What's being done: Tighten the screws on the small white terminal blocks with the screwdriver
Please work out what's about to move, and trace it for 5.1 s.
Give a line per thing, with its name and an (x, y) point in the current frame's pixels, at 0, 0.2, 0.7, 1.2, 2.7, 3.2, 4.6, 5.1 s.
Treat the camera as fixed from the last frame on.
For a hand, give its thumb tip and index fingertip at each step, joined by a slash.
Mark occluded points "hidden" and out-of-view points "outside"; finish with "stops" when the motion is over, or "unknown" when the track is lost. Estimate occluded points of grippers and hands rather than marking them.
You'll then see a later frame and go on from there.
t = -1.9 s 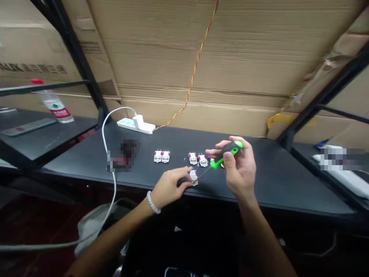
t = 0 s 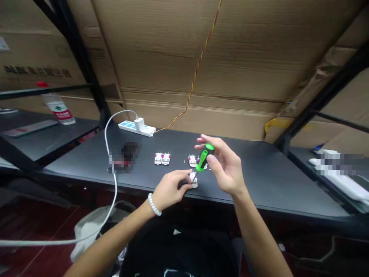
right hand: (205, 156)/(201, 137) (199, 160)/(198, 143) (202, 160)/(201, 138) (204, 159)/(201, 137) (198, 159)/(197, 141) (206, 158)/(199, 144) (198, 165)/(199, 140) (201, 158)/(196, 141)

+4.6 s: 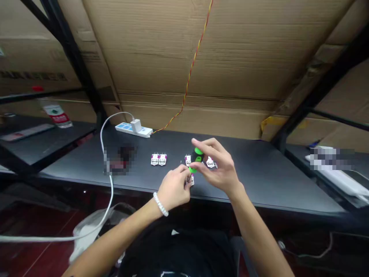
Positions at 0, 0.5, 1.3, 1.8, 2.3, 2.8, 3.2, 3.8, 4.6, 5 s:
green and black screwdriver: (197, 161) (195, 160) (194, 160) (194, 159) (192, 159) (193, 160) (194, 160) (193, 160) (240, 161) (241, 161)
left hand: (187, 183)/(189, 183) (189, 183)/(191, 184) (189, 184)/(191, 185) (188, 185)/(191, 184) (189, 185)/(191, 185) (189, 182)/(191, 184) (188, 182)/(190, 184) (188, 182)/(190, 184) (179, 161)/(183, 162) (179, 161)/(181, 164)
right hand: (190, 164)/(190, 140) (193, 157)/(188, 141) (194, 157)/(191, 140) (189, 159)/(188, 143) (193, 157)/(186, 139) (198, 155)/(187, 141) (192, 157)/(186, 145) (191, 157)/(184, 146) (249, 154)/(256, 138) (248, 156)/(253, 141)

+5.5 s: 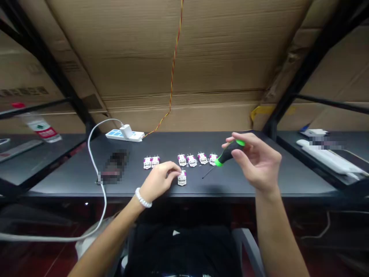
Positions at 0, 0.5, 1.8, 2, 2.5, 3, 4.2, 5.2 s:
green and black screwdriver: (224, 157) (224, 158) (201, 162) (199, 162) (195, 167) (197, 167) (196, 165) (187, 160)
left hand: (179, 172)/(180, 175) (184, 178)/(184, 184) (186, 184)/(186, 186) (185, 184)/(186, 186) (186, 184)/(186, 184) (185, 183)/(186, 185) (185, 184)/(186, 186) (183, 188)/(185, 185)
right hand: (230, 151)/(232, 136) (230, 153)/(232, 136) (205, 160)/(205, 141) (204, 161)/(204, 142) (198, 170)/(198, 151) (200, 169)/(200, 150) (200, 165)/(199, 146) (190, 155)/(179, 139)

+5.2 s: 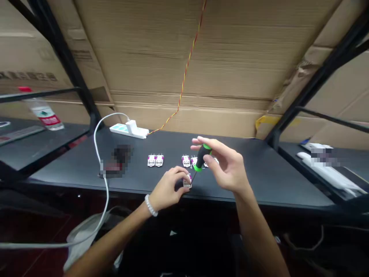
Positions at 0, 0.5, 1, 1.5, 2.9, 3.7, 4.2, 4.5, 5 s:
green and black screwdriver: (200, 160) (200, 160) (195, 159) (192, 160) (195, 162) (199, 161) (196, 159) (198, 159) (192, 158)
right hand: (202, 156)/(195, 139) (192, 159)/(194, 142) (194, 153)/(188, 134) (193, 155)/(184, 138) (200, 159)/(189, 141) (204, 152)/(194, 135) (198, 155)/(190, 139) (195, 157)/(190, 141) (194, 153)/(186, 139)

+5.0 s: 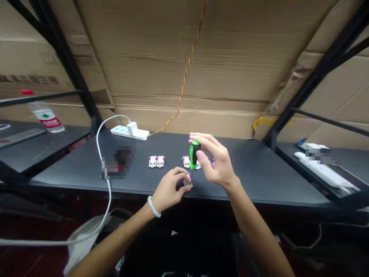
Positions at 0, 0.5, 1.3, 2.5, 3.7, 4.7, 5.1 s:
green and black screwdriver: (194, 158) (199, 160) (197, 160) (202, 158) (199, 161) (200, 160) (196, 161)
right hand: (195, 153)/(187, 140) (204, 150)/(191, 142) (201, 151)/(189, 141) (211, 148)/(199, 138) (200, 156)/(193, 143) (188, 156)/(191, 143) (200, 155)/(189, 141)

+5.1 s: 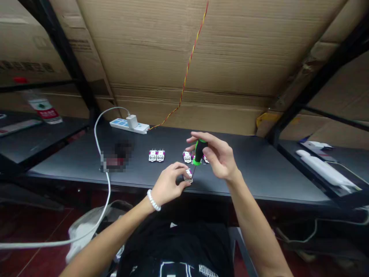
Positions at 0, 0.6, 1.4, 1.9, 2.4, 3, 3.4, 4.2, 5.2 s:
green and black screwdriver: (198, 155) (201, 153) (197, 153) (232, 157) (239, 156) (243, 156) stops
white and purple terminal block: (189, 175) (188, 175) (188, 175) (169, 157) (168, 156) stops
white and purple terminal block: (187, 157) (187, 157) (187, 157) (187, 157) (188, 157) (182, 172) stops
left hand: (188, 182)/(190, 181) (188, 182)/(190, 181) (189, 183)/(190, 182) (167, 161)/(172, 158) (187, 163)/(192, 155) (182, 176)/(189, 169) (193, 160)/(190, 160) (188, 160)/(194, 164) (187, 163)/(193, 164)
right hand: (202, 150)/(191, 134) (196, 149)/(192, 137) (192, 141)/(196, 146) (235, 145)/(239, 139) (245, 144)/(245, 139) (248, 144)/(247, 139) (251, 144)/(251, 139) (247, 145)/(246, 140) (246, 146)/(246, 140)

